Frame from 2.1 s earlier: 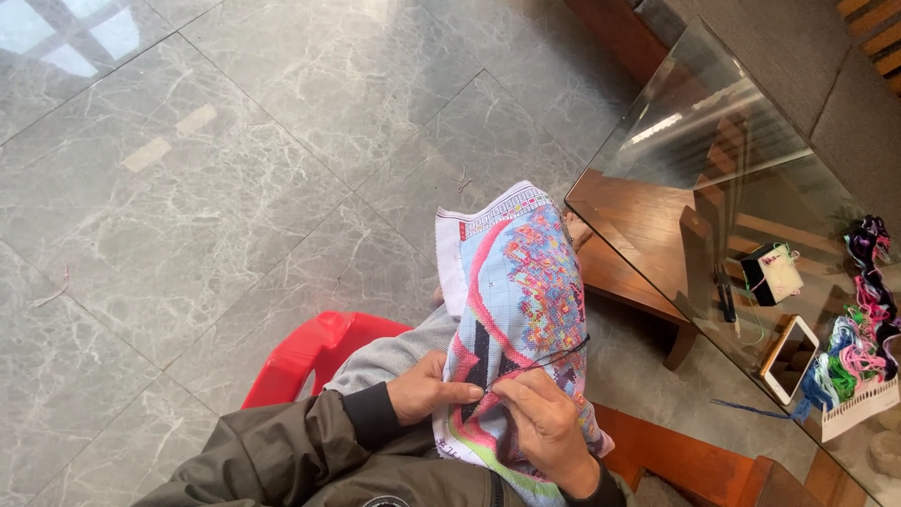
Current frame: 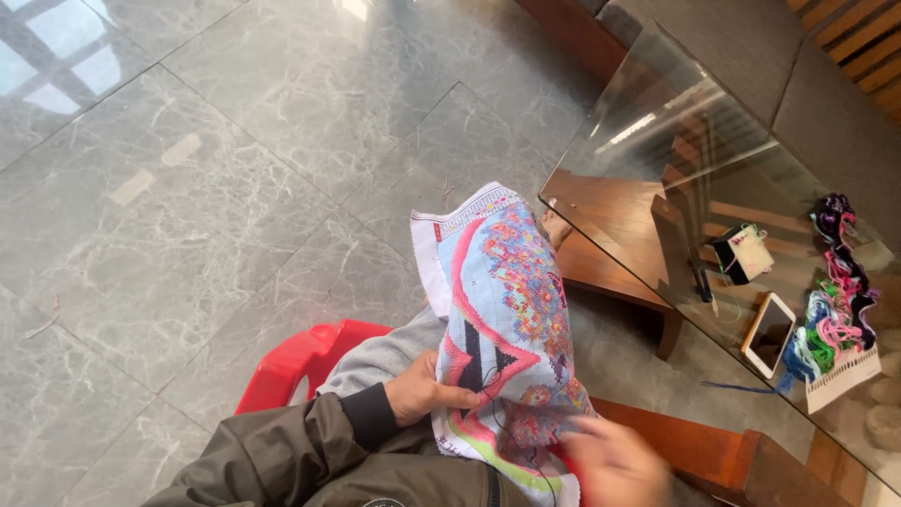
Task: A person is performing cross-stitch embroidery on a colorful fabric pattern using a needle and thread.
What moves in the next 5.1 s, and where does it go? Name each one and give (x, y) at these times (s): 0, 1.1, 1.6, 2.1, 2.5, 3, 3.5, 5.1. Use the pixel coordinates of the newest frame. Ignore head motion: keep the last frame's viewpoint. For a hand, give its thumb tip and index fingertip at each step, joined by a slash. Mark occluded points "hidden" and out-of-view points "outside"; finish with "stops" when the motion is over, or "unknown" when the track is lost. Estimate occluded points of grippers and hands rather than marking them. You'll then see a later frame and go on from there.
needle with black thread: (560, 434) (577, 420) (494, 402) (493, 403) (492, 402) (486, 400) (495, 407) (744, 124)
left hand: (481, 403)/(487, 384) (490, 414)/(495, 401) (488, 412)/(481, 413) (486, 412)/(483, 409) (484, 402)/(478, 408) (479, 397)/(485, 394) (482, 398)/(491, 393) (472, 396)/(467, 394)
right hand: (578, 434)/(576, 419) (598, 420)/(585, 414) (509, 414)/(502, 394) (512, 410)/(500, 393) (505, 405)/(499, 394) (497, 404)/(494, 397) (507, 407)/(506, 411) (714, 147)/(688, 174)

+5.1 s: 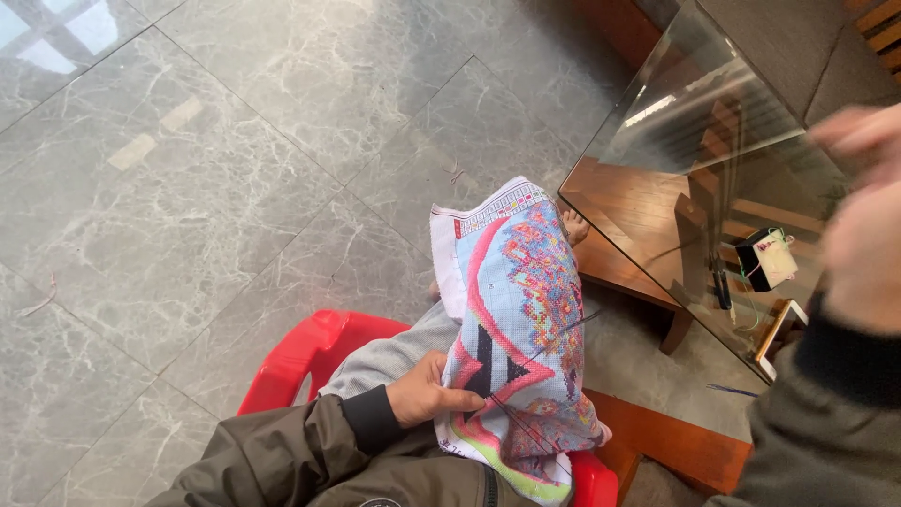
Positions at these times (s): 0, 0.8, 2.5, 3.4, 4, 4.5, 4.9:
needle with black thread: (812, 135) (508, 350) hidden (526, 278) (508, 397) (496, 401) (495, 400)
left hand: (485, 404)/(479, 401) (485, 403)/(482, 396) (486, 399)/(488, 388) (489, 412)/(493, 395) stops
right hand: (774, 159)/(738, 186) (518, 336)/(519, 342) (843, 366)/(844, 344) (545, 275)/(533, 289) (530, 402)/(519, 392) (513, 412)/(504, 395) (514, 410)/(503, 396)

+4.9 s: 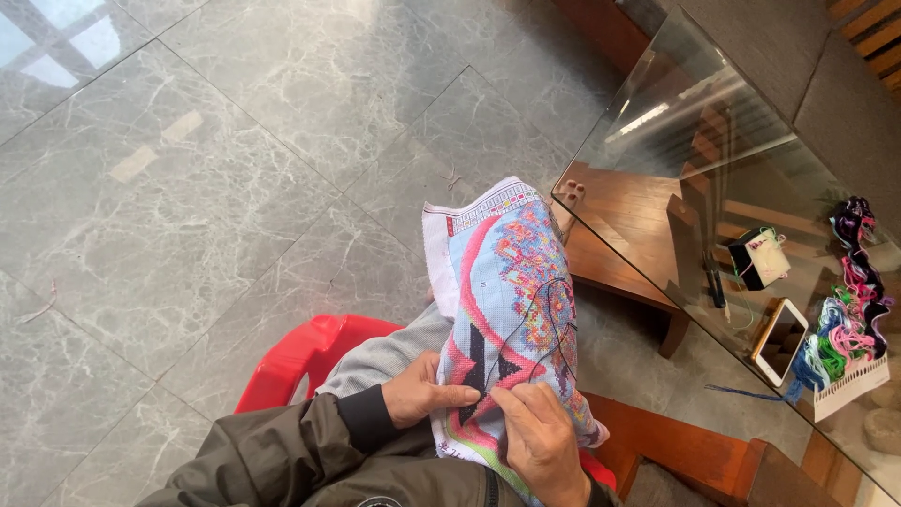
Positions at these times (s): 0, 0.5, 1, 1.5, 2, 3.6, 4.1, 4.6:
needle with black thread: (487, 393) (487, 395) (486, 400) (489, 404) (483, 410) (484, 447) (526, 473) (584, 427)
left hand: (478, 397)/(485, 390) (478, 396)/(483, 393) (480, 400)/(482, 397) (481, 410)/(478, 404) (481, 427)/(481, 411) (473, 412)/(474, 402) (475, 401)/(482, 391) (477, 398)/(481, 386)
right hand: (506, 403)/(495, 388) (502, 399)/(494, 390) (492, 402)/(493, 399) (507, 405)/(504, 401) (496, 409)/(489, 399) (487, 454)/(489, 467) (524, 469)/(539, 467) (599, 422)/(615, 402)

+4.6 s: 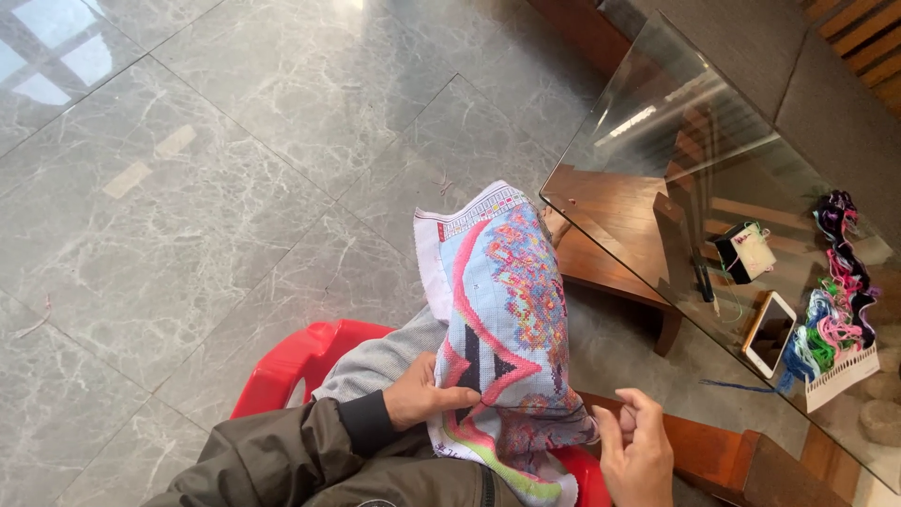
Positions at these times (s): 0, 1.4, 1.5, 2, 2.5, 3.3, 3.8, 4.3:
needle with black thread: (586, 421) (488, 405) (488, 404) (484, 400) (482, 400) (483, 406) (470, 394) hidden
left hand: (480, 396)/(483, 384) (485, 412)/(473, 412) (485, 411)/(470, 414) (478, 391)/(463, 401) (475, 394)/(465, 398) (478, 411)/(476, 401) stops
right hand: (600, 415)/(615, 395) (507, 410)/(496, 396) (509, 409)/(495, 396) (493, 405)/(491, 394) (492, 404)/(488, 397) (497, 401)/(496, 405) (483, 385)/(476, 384) unknown

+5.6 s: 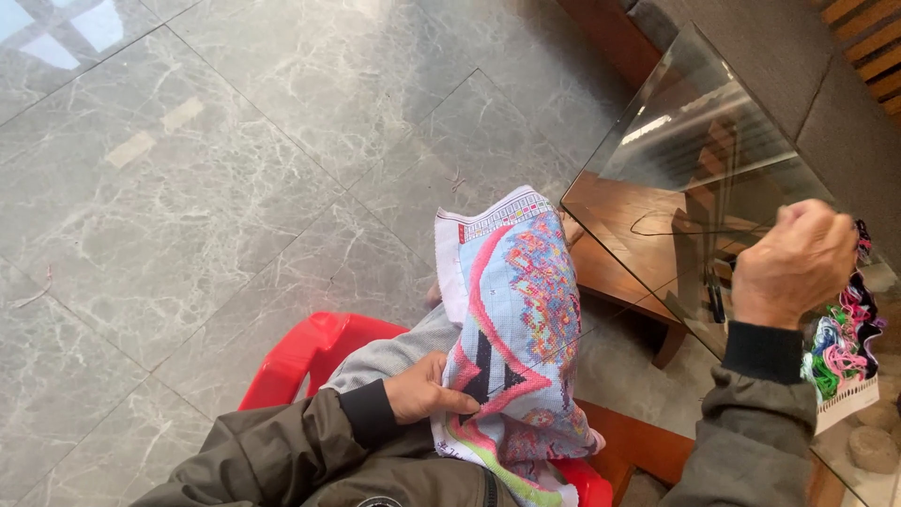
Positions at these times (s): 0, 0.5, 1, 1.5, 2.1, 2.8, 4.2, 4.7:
needle with black thread: (771, 230) (493, 415) (495, 410) (495, 410) (492, 406) (492, 409) hidden (505, 422)
left hand: (480, 410)/(483, 400) (485, 414)/(478, 414) (484, 415)/(478, 413) (485, 415)/(478, 414) (485, 407)/(477, 409) (488, 427)/(481, 416) (488, 412)/(490, 401) (485, 422)/(486, 411)
right hand: (794, 210)/(793, 221) (512, 424)/(502, 413) (510, 417)/(503, 403) (513, 414)/(502, 404) (507, 411)/(501, 401) (509, 413)/(507, 408) unknown

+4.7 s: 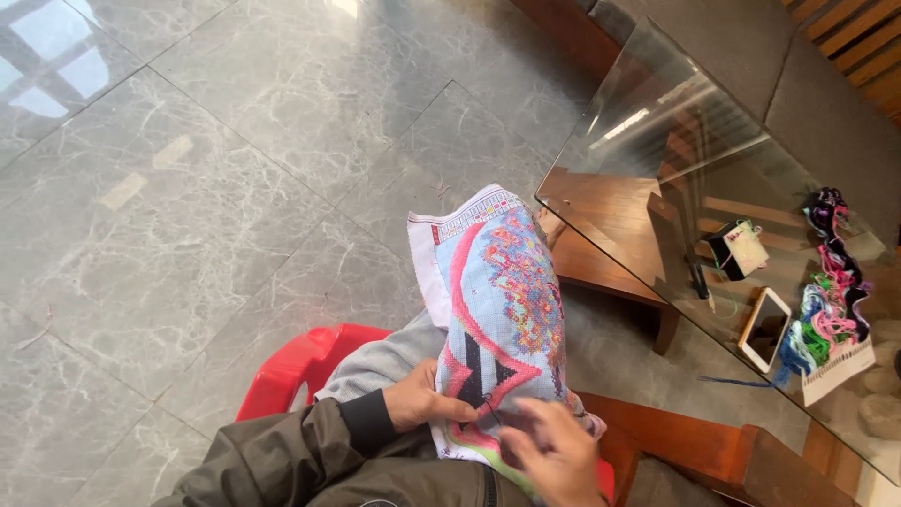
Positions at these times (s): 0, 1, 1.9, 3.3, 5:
needle with black thread: (501, 418) (530, 408) (494, 404) (488, 403) (492, 392)
left hand: (478, 418)/(478, 407) (486, 408)/(477, 408) (485, 413)/(481, 412) (480, 396)/(482, 399) (484, 417)/(479, 415)
right hand: (512, 433)/(526, 406) (545, 410)/(531, 403) (512, 412)/(501, 395) (499, 409)/(494, 395) (510, 379)/(494, 374)

